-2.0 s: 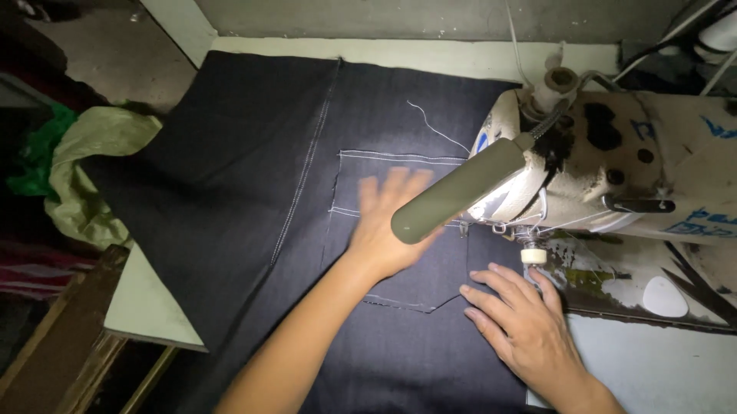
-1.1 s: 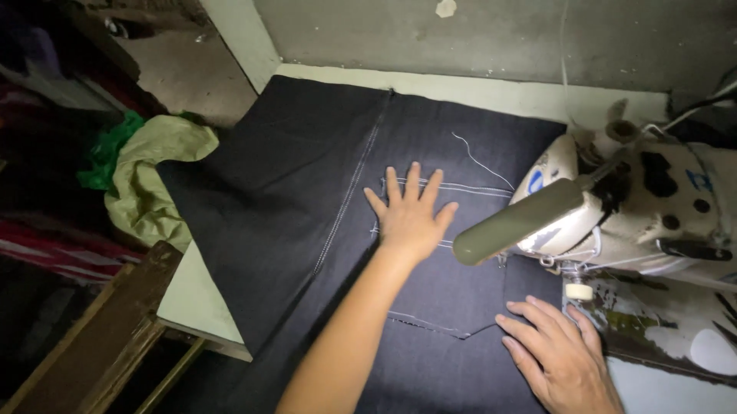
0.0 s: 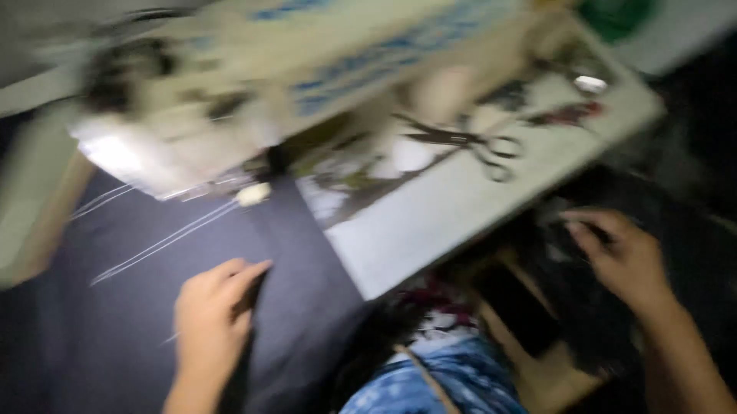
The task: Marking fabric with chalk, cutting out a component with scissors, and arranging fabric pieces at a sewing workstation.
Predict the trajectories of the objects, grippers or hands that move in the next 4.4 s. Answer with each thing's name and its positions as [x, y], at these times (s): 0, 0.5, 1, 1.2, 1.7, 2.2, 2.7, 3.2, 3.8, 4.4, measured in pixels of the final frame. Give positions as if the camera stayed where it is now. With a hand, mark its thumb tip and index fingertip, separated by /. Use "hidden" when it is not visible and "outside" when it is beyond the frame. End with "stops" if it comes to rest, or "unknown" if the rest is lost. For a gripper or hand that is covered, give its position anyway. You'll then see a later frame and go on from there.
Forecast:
small dark denim pocket piece with white stitching: hidden hidden hidden hidden hidden [567, 278] [664, 266] [297, 296] [286, 312] [278, 325]
left hand: [240, 307]/[266, 268] [241, 283]/[258, 263] [237, 284]/[258, 263] [236, 286]/[259, 261] [241, 277]/[257, 263] [239, 280]/[255, 264] [236, 300]/[256, 271] [236, 309]/[238, 288] [227, 292]/[227, 287] [223, 279]/[219, 280]
right hand: [570, 230]/[560, 218] [634, 278]/[622, 263] [627, 293]/[626, 284] [583, 301]/[600, 291] [586, 289]/[587, 292] [552, 269]/[560, 271] [655, 260]/[668, 266] [298, 310]/[310, 300] [332, 300]/[327, 292] [294, 322]/[277, 306]

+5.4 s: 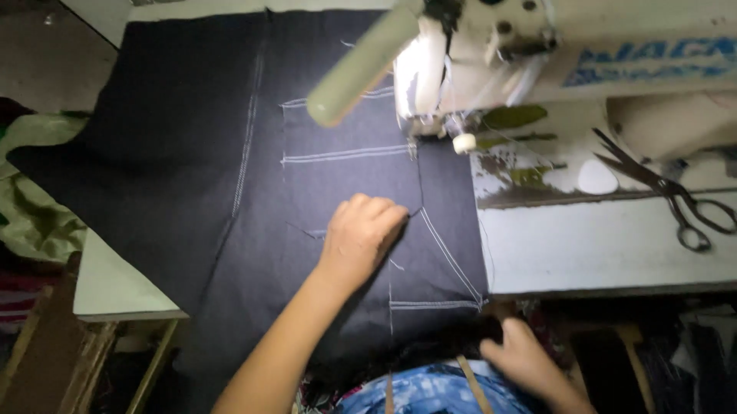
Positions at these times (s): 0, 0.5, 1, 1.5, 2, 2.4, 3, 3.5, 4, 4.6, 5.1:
large dark denim panel with stitched pocket: [274, 178] [270, 181] [272, 187] [270, 191] [273, 204] [273, 198] [272, 198] [274, 196] [271, 195] stops
small dark denim pocket piece with white stitching: [432, 293] [434, 306] [444, 313] [440, 316] [446, 330] [446, 323] [447, 321] [450, 315] [445, 311] [445, 305] [435, 315]
left hand: [400, 220]/[403, 216] [403, 227]/[399, 225] [441, 369]/[460, 333] [461, 413]/[465, 402] outside outside outside/[477, 402] [429, 292]/[453, 276] [400, 272]/[417, 270] [427, 262]/[442, 257] [424, 302]/[440, 285]
right hand: [479, 346]/[485, 337] [463, 394]/[452, 364] outside outside/[461, 413] outside outside outside outside outside outside/[461, 392] [455, 284]/[445, 267]

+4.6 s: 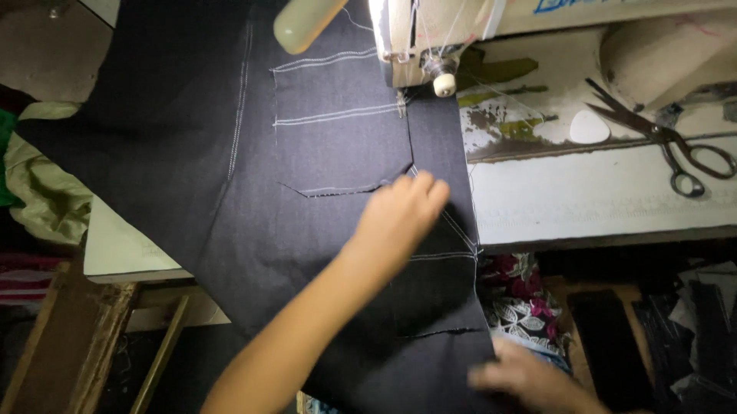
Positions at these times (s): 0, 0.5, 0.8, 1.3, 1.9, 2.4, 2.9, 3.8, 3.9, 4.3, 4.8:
small dark denim pocket piece with white stitching: [435, 255] [422, 259] [415, 250] [413, 223] stops
left hand: [415, 210]/[429, 202] [408, 240]/[423, 223] [371, 179]/[387, 161] [383, 140]/[381, 139] [368, 124]/[365, 108] [381, 130]/[382, 127] [385, 152]/[383, 151] [362, 156]/[387, 129] [364, 157]/[390, 129] [381, 151]/[380, 146] [381, 150]/[380, 148]
right hand: [475, 371]/[452, 338] [438, 221]/[428, 205] [418, 207]/[410, 189] [431, 157]/[416, 134] [393, 122]/[389, 124] [407, 91]/[400, 110] [408, 173]/[418, 149] [413, 151]/[405, 133] [409, 151]/[407, 131] [401, 140]/[395, 135] [404, 145]/[395, 133]

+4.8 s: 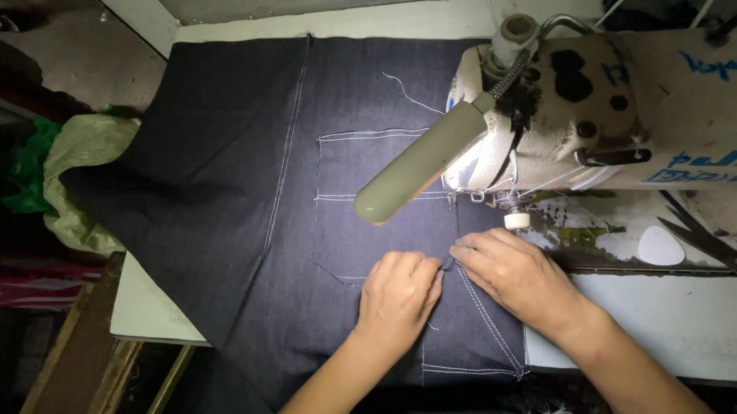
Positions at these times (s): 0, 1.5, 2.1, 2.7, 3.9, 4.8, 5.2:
large dark denim panel with stitched pocket: [304, 216] [300, 224] [285, 259] [292, 272] [296, 260] [305, 231] [309, 210]
small dark denim pocket piece with white stitching: [463, 351] [451, 349] [439, 363] hidden hidden [451, 345] [461, 329]
left hand: [438, 273]/[435, 268] [433, 288]/[446, 265] [427, 228]/[438, 189] [449, 266]/[445, 222] [451, 256]/[443, 212] [360, 236]/[348, 196] [361, 205]/[348, 168]
right hand: [463, 267]/[453, 251] [454, 312]/[455, 271] [454, 345]/[448, 308] [460, 363]/[455, 344] [457, 349]/[455, 334] [471, 296]/[459, 276] [493, 268]/[457, 243]

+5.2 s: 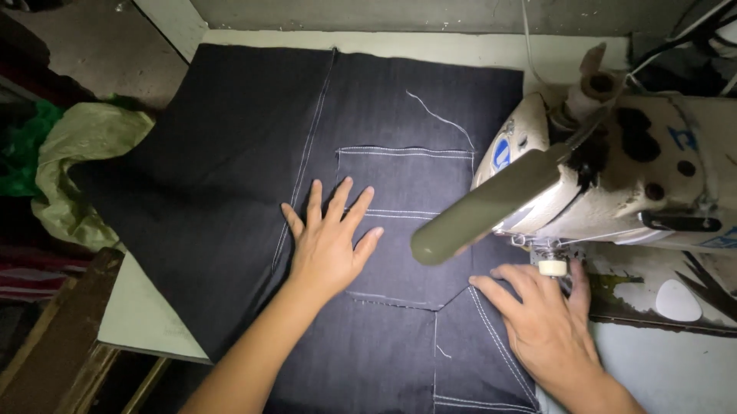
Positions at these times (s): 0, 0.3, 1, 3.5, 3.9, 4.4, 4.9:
large dark denim panel with stitched pocket: [322, 230] [328, 210] [322, 206] [313, 202] [308, 203] stops
small dark denim pocket piece with white stitching: [474, 374] [475, 358] [479, 358] [445, 271] [450, 313] [447, 276] [442, 271]
left hand: [380, 232]/[369, 193] [380, 206]/[371, 168] [435, 262]/[462, 258] [416, 183]/[420, 178] [454, 234]/[447, 202] [464, 221]/[435, 161] [460, 225]/[438, 149]
right hand: [512, 311]/[477, 282] [518, 284]/[474, 252] [526, 285]/[478, 258] [712, 331]/[683, 303] [426, 356]/[420, 304] [494, 318]/[466, 297] [462, 333]/[452, 307]

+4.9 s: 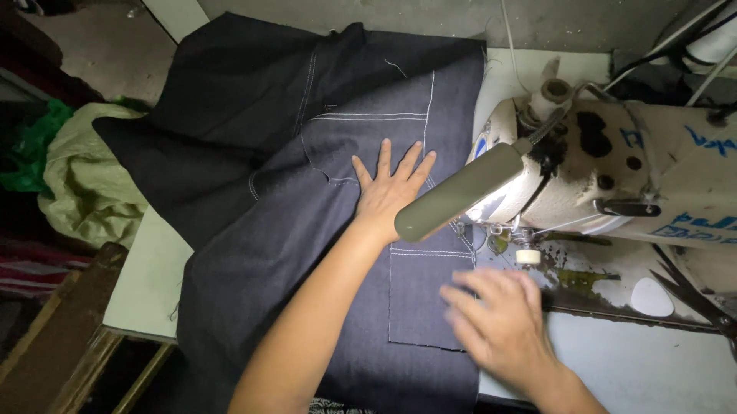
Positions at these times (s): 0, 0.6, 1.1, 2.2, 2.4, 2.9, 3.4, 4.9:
small dark denim pocket piece with white stitching: [431, 260] [426, 254] [419, 255] [419, 246] [420, 255] [428, 261] [428, 261] [433, 249]
left hand: [451, 223]/[432, 152] [439, 193]/[430, 151] [441, 195]/[433, 152] [442, 178]/[434, 136] [438, 194]/[439, 167] [421, 250]/[434, 246] [436, 251]/[434, 254] [417, 322]/[416, 305]
right hand: [449, 321]/[441, 297] [414, 324]/[401, 312] [403, 332]/[388, 318] [399, 320]/[387, 306] [401, 358]/[383, 334] [511, 314]/[488, 311] [505, 302]/[481, 296] [467, 322]/[463, 302]

